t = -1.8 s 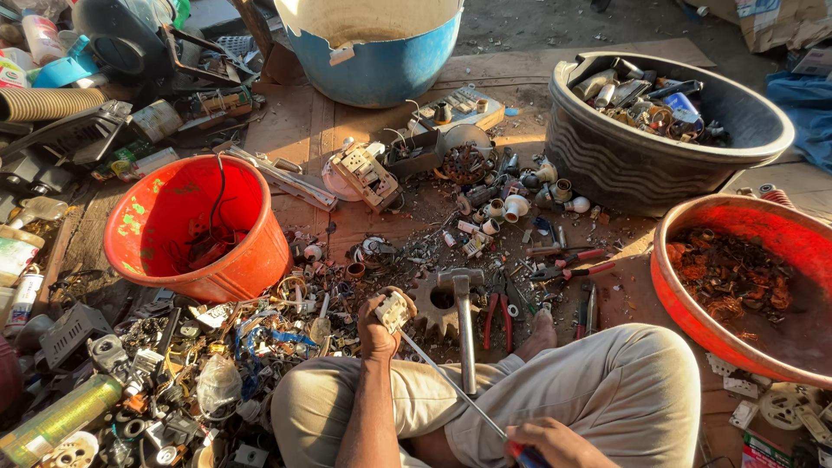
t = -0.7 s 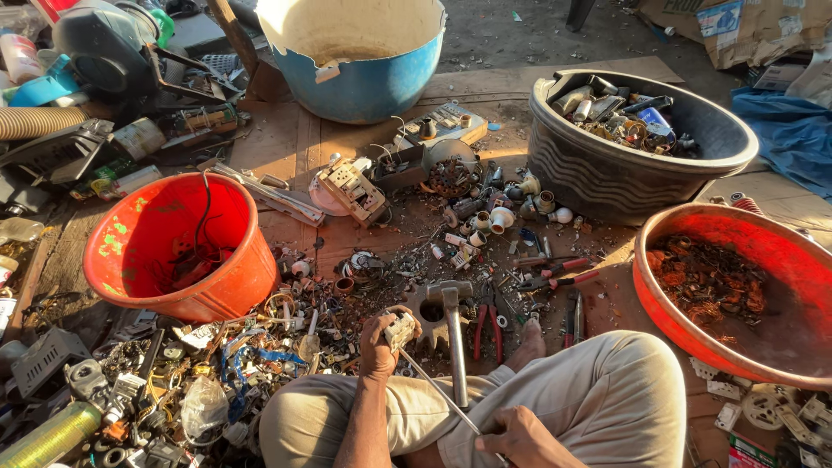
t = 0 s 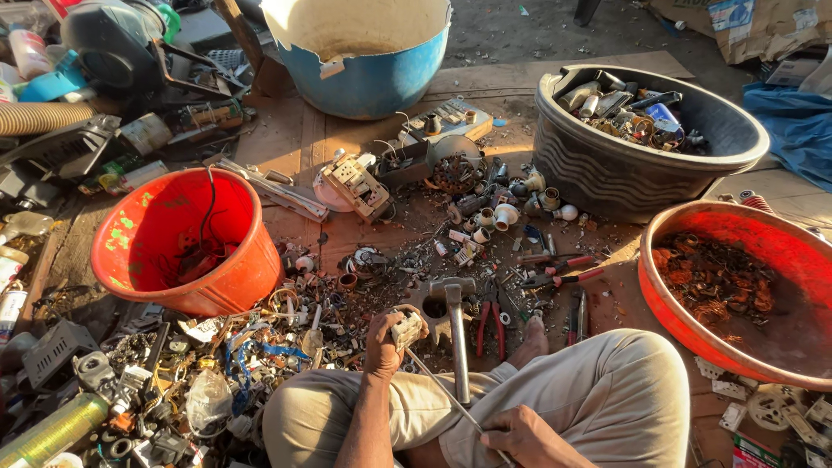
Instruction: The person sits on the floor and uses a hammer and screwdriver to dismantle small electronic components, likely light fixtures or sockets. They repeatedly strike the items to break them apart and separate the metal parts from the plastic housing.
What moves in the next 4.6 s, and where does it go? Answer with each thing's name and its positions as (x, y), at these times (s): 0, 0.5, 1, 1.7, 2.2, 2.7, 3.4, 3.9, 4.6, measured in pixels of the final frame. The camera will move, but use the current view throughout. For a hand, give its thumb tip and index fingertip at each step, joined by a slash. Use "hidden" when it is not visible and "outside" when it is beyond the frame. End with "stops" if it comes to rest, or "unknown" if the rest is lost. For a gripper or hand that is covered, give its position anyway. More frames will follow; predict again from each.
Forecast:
white electrical socket block: (407, 330) (407, 333) (402, 332) (375, 324) (379, 323) (389, 326) (398, 330) (410, 331) (407, 331)
long screwdriver with blue and red handle: (469, 417) (470, 417) (469, 419) (475, 417) (480, 412) (472, 415) (475, 413) (485, 424) (479, 415)
left hand: (397, 316)/(413, 313) (395, 317)/(413, 314) (386, 316)/(406, 312) (352, 310)/(375, 303) (362, 306)/(381, 303) (370, 308)/(394, 305) (385, 314)/(406, 312) (400, 316)/(418, 314) (398, 324)/(411, 320)
right hand: (487, 444)/(490, 437) (480, 445)/(502, 434) (476, 449)/(488, 434) (498, 453)/(504, 450) (507, 462)/(495, 452) (499, 457)/(489, 458) (501, 459)/(499, 447) (510, 452)/(522, 467) (483, 442)/(505, 434)

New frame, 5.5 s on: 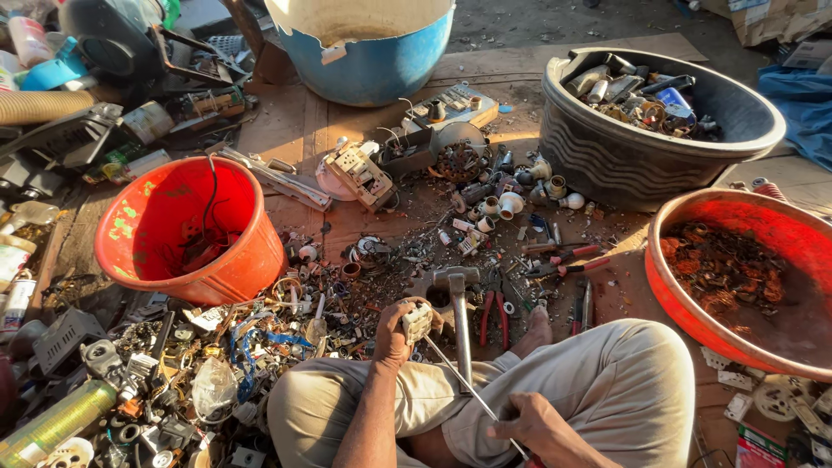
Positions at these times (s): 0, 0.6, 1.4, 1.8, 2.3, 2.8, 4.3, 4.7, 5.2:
white electrical socket block: (417, 321) (417, 319) (409, 315) (405, 312) (398, 313) (436, 300) (514, 287) (524, 297) (499, 300)
long screwdriver with blue and red handle: (486, 408) (487, 406) (483, 403) (484, 398) (494, 392) (491, 407) stops
small metal bits: hidden hidden hidden hidden hidden hidden (436, 331) (492, 290) hidden
left hand: (407, 308)/(425, 307) (405, 301)/(423, 300) (394, 295)/(417, 295) (388, 294)/(410, 290) (379, 297)/(397, 293) (385, 299)/(421, 294) (407, 307)/(438, 312) (456, 261)/(496, 265) (655, 190)/(660, 202)
right hand: (492, 430)/(514, 426) (498, 425)/(515, 437) (487, 416)/(503, 428) (493, 418)/(507, 425) (491, 401)/(492, 369) (449, 307)/(437, 304) (534, 296)/(507, 287) (537, 308)/(515, 300) (516, 303)/(500, 298)

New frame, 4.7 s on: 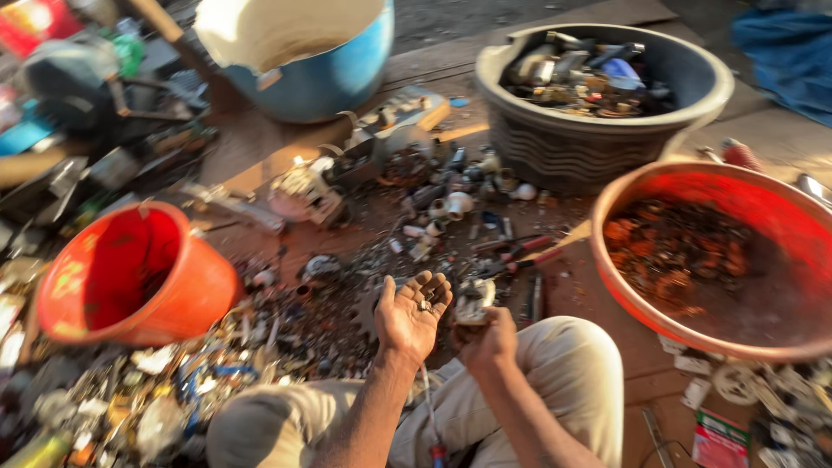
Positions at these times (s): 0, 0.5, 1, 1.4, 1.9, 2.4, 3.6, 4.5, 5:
white electrical socket block: (474, 300) (446, 308) (413, 316) (406, 328) (404, 332) (391, 338) (343, 340) (314, 342) (322, 338)
long screwdriver with blue and red handle: (432, 419) (432, 419) (432, 419) (432, 419) (432, 419) (432, 419) (450, 414) (439, 352) (425, 385)
left hand: (386, 277)/(426, 276) (581, 178)/(596, 188) (395, 297)/(401, 286) (354, 325)/(359, 309) (367, 339)/(393, 327) (371, 336)/(380, 325) (322, 322)/(336, 317) (290, 334)/(298, 323) (298, 328)/(312, 319)
right hand: (488, 310)/(467, 305) (465, 308)/(449, 304) (436, 319)/(416, 323) (428, 330)/(401, 333) (424, 331)/(398, 335) (397, 353)/(395, 338) (478, 448)/(479, 432) (463, 419)/(466, 376) (462, 439)/(456, 404)

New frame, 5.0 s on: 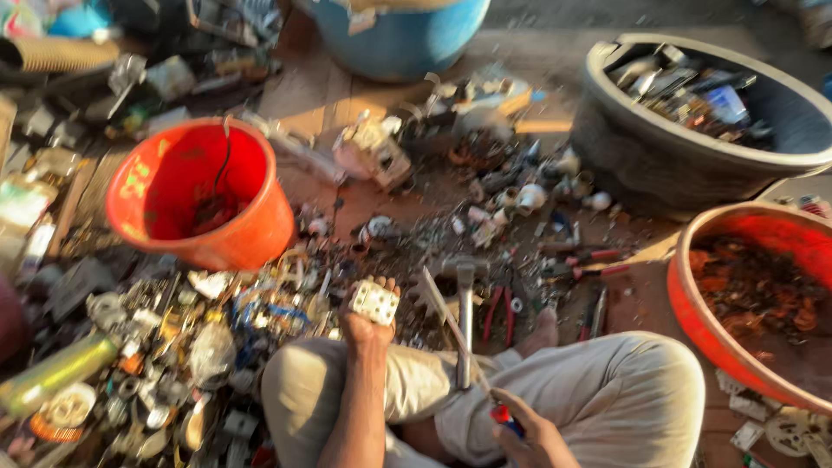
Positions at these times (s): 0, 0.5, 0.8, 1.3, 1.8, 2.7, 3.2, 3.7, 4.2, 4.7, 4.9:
white electrical socket block: (374, 303) (379, 307) (382, 310) (394, 313) (400, 314) (403, 314) (378, 304) (393, 304) (393, 304) (402, 304) (402, 305)
long screwdriver with blue and red handle: (477, 371) (463, 406) (467, 406) (473, 407) (473, 413) (491, 419) (549, 312) (548, 268) (542, 269) (548, 276) (548, 276)
left hand: (352, 288)/(368, 282) (359, 287)/(377, 283) (364, 288)/(382, 285) (387, 291)/(402, 294) (394, 295)/(409, 300) (397, 296)/(415, 300) (358, 288)/(378, 282) (375, 284)/(395, 281) (377, 284)/(395, 280) (390, 288)/(405, 279) (386, 286)/(405, 283)
right hand: (500, 431)/(497, 395) (508, 463)/(494, 429) (508, 465)/(495, 431) outside/(499, 438) outside/(500, 434) (545, 463)/outside (576, 359)/(579, 345) (554, 294)/(553, 293) (535, 289)/(542, 290) (432, 328)/(425, 334) (432, 324)/(428, 335)

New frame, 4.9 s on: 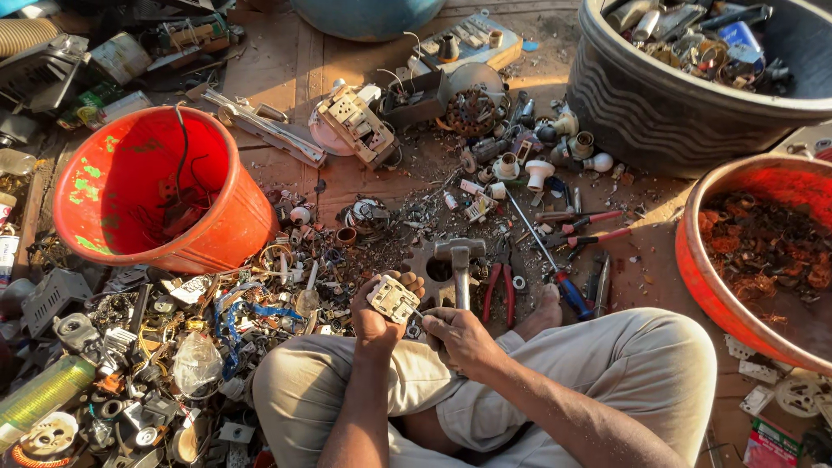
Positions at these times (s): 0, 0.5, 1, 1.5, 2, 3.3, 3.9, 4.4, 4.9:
white electrical socket block: (393, 299) (400, 299) (408, 310) (412, 304) (414, 303) (411, 297) (408, 296) (412, 297) (419, 297)
small green-handled screwdriver: (435, 329) (440, 329) (439, 327) (440, 324) (443, 327) (443, 322) (443, 320) (444, 320) (450, 318)
left hand: (374, 279)/(394, 274) (395, 296)/(403, 277) (397, 291)/(414, 290) (406, 290)/(423, 297) (408, 294)/(420, 297) (401, 286)/(413, 288) (398, 286)/(411, 287) (401, 286)/(414, 294) (408, 286)/(419, 290)
right hand: (426, 318)/(422, 331) (437, 311)/(430, 322) (432, 327)/(424, 325) (443, 336)/(438, 317) (439, 325)/(438, 332) (436, 325)/(449, 326) (434, 323)/(443, 312) (441, 322)/(444, 315) (450, 327)/(447, 311)

